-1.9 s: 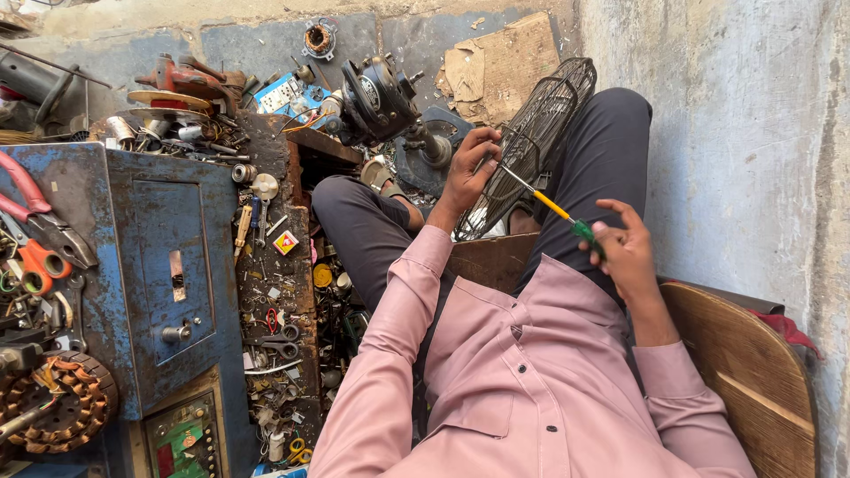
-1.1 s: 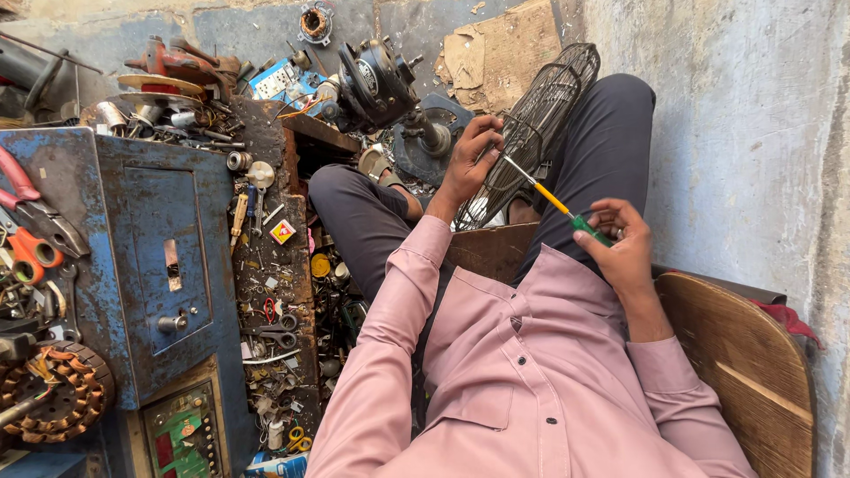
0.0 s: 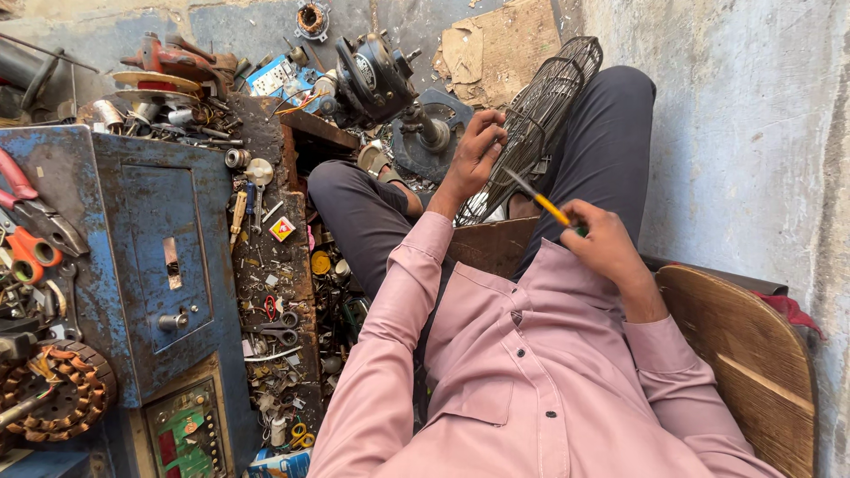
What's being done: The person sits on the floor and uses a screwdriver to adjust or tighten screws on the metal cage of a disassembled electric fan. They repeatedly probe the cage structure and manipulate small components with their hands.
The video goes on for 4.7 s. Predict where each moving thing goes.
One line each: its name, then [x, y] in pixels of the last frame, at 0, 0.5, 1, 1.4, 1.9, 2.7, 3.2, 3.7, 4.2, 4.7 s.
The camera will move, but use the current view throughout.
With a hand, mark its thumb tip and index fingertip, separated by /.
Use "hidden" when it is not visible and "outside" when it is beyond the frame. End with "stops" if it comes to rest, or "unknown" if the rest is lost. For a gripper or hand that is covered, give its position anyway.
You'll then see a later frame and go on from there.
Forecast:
screwdriver with green handle and yellow sleeve: [554, 210] [535, 151] [555, 197] [553, 194] [555, 193] [556, 194] [545, 188] [542, 187] [548, 161] [551, 183]
right hand: [566, 231]/[563, 214] [526, 161]/[525, 148] [567, 214]/[562, 189] [564, 210]/[557, 188] [567, 210]/[558, 189] [565, 207]/[554, 190] [559, 202]/[554, 186] [539, 195]/[546, 191] [527, 163]/[533, 159] [542, 180]/[543, 178]

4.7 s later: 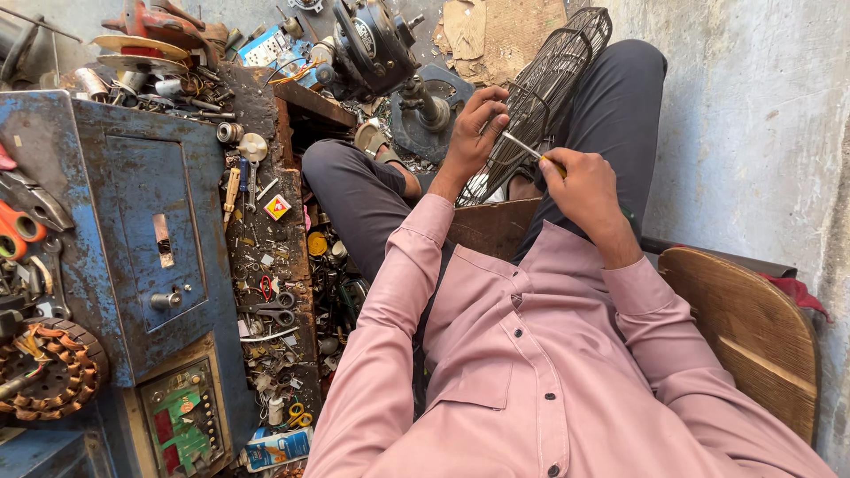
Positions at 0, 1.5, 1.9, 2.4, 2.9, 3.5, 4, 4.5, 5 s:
screwdriver with green handle and yellow sleeve: [552, 163] [554, 159] [553, 160] [553, 160] [536, 128] [525, 128] [538, 122] [503, 74] [495, 79]
left hand: [508, 115]/[505, 113] [510, 116]/[507, 114] [510, 115]/[506, 115] [510, 114]/[506, 115] [496, 105]/[498, 112] [502, 110]/[497, 113] [492, 104]/[495, 110] [468, 97]/[472, 95] [462, 99]/[446, 90]
right hand: [544, 160]/[545, 158] [552, 154]/[548, 156] [551, 154]/[548, 156] [548, 156]/[550, 158] [514, 134]/[519, 125] [505, 130]/[512, 121] [514, 125]/[519, 124] [474, 85]/[475, 84] [470, 101]/[475, 99]

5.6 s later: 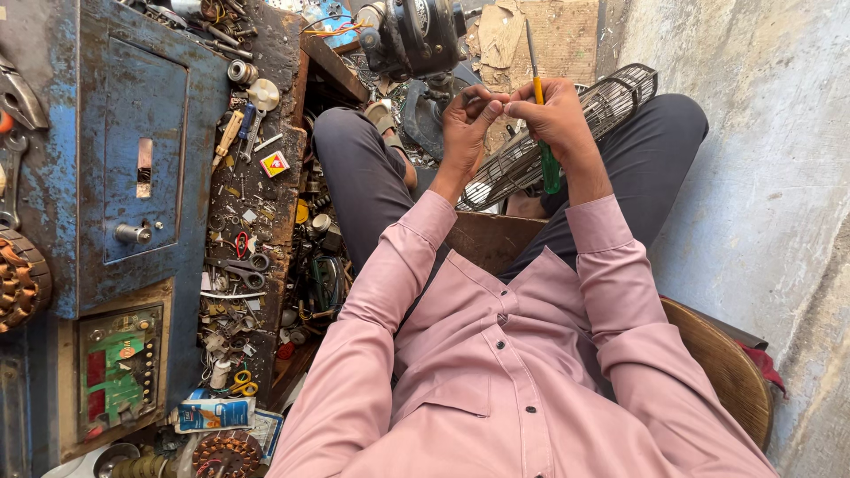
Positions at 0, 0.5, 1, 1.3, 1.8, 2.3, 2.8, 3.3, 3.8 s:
left hand: [496, 105]/[488, 95] [497, 108]/[490, 91] [500, 109]/[494, 90] [501, 109]/[495, 86] [500, 114]/[492, 88] [497, 103]/[490, 79] [501, 105]/[490, 69] [498, 111]/[485, 68] [478, 107]/[467, 74]

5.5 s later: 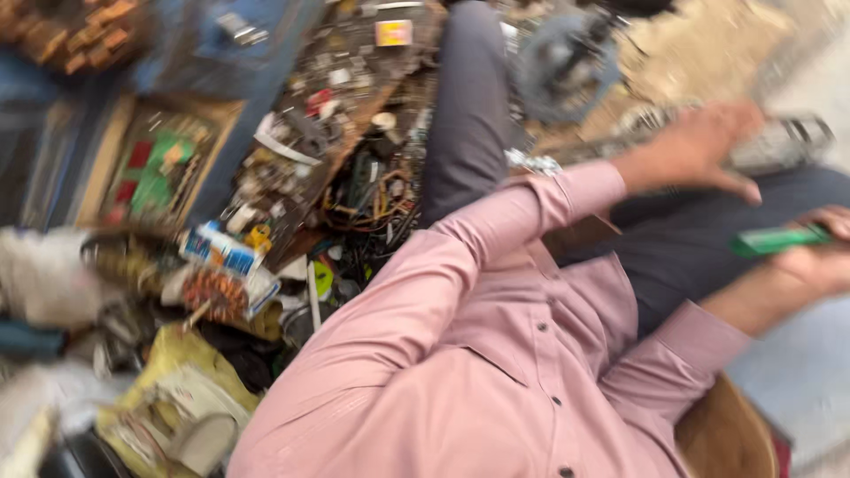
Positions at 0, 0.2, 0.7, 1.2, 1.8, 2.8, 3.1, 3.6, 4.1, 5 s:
screwdriver with green handle and yellow sleeve: [817, 234] [765, 233] [687, 233] [692, 233] [694, 217] [659, 197] [662, 198] [666, 196] [665, 195] [674, 190]
wire fan cage: [677, 149] [726, 154] [734, 141] [760, 105] [707, 136] [677, 133] [681, 132] [682, 132] [680, 132] [672, 131]
left hand: [751, 199]/[766, 111] [727, 176]/[763, 99] [709, 148]/[762, 89] [704, 131]/[748, 53] [653, 162]/[668, 101] [665, 117]/[670, 117] [664, 117]/[669, 116] [664, 115]/[669, 116] [660, 116]/[666, 116] [653, 114]/[657, 113]
right hand: outside [781, 239]/[784, 228] [705, 230]/[701, 214] [708, 235]/[705, 218] [687, 227]/[685, 204] [646, 243]/[666, 215] [650, 242]/[668, 218] [654, 238]/[671, 215] [654, 238]/[671, 215] [665, 233]/[679, 222]

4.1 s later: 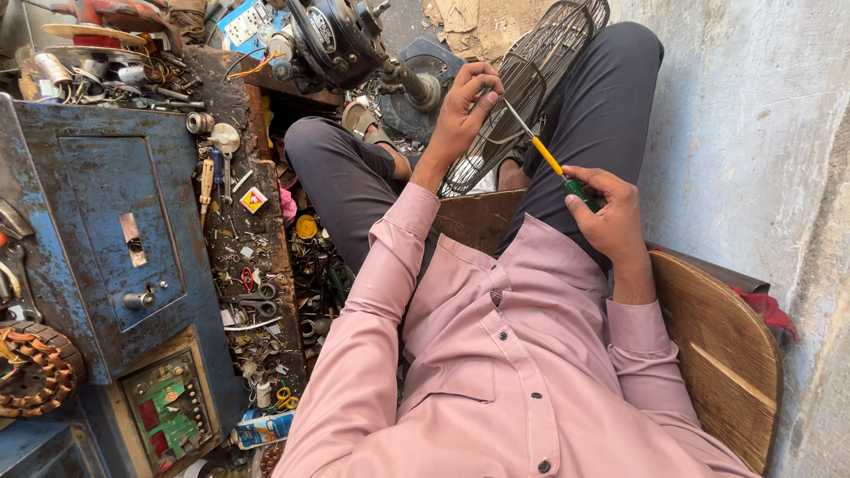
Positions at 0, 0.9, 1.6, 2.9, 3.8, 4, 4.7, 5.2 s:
screwdriver with green handle and yellow sleeve: [549, 157] [555, 144] [529, 160] [537, 153] [535, 156] [538, 163] [552, 149] [554, 148]
wire fan cage: [527, 88] [519, 93] [496, 111] [500, 114] [498, 121] [513, 112] [523, 87] [519, 91]
left hand: [496, 97]/[500, 93] [489, 99]/[492, 96] [487, 95]/[489, 92] [477, 92]/[481, 89] [478, 99]/[481, 97] [482, 98]/[485, 89] [487, 93]/[490, 90] [489, 95]/[491, 92]
right hand: [569, 197]/[566, 170] [578, 182]/[580, 168] [556, 197]/[544, 175] [563, 188]/[566, 170] [562, 188]/[564, 171] [567, 189]/[568, 170] [577, 173]/[583, 157] [592, 172]/[597, 158]

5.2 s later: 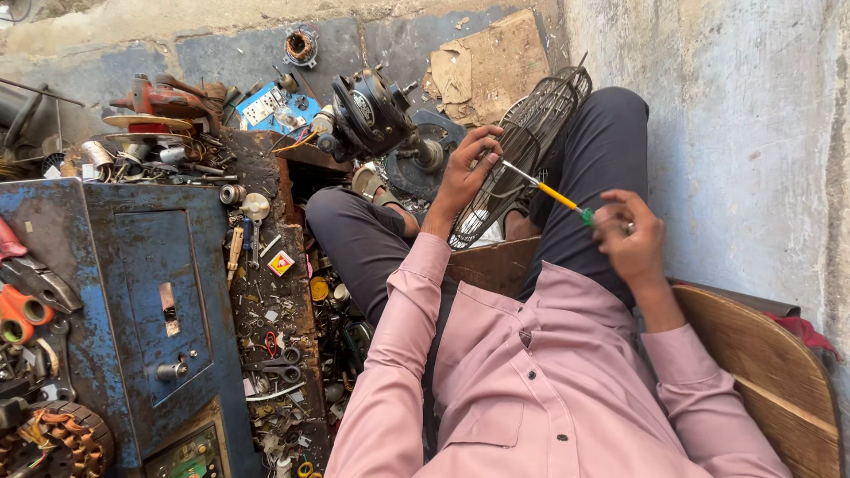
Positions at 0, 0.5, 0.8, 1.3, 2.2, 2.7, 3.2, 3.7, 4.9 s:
right hand: [598, 217]/[600, 204] [589, 227]/[584, 219] [593, 223]/[584, 220] [591, 221]/[581, 224] [575, 229]/[586, 215] [579, 227]/[594, 214] [587, 229]/[579, 225] [587, 223]/[575, 233] [586, 220]/[576, 230]

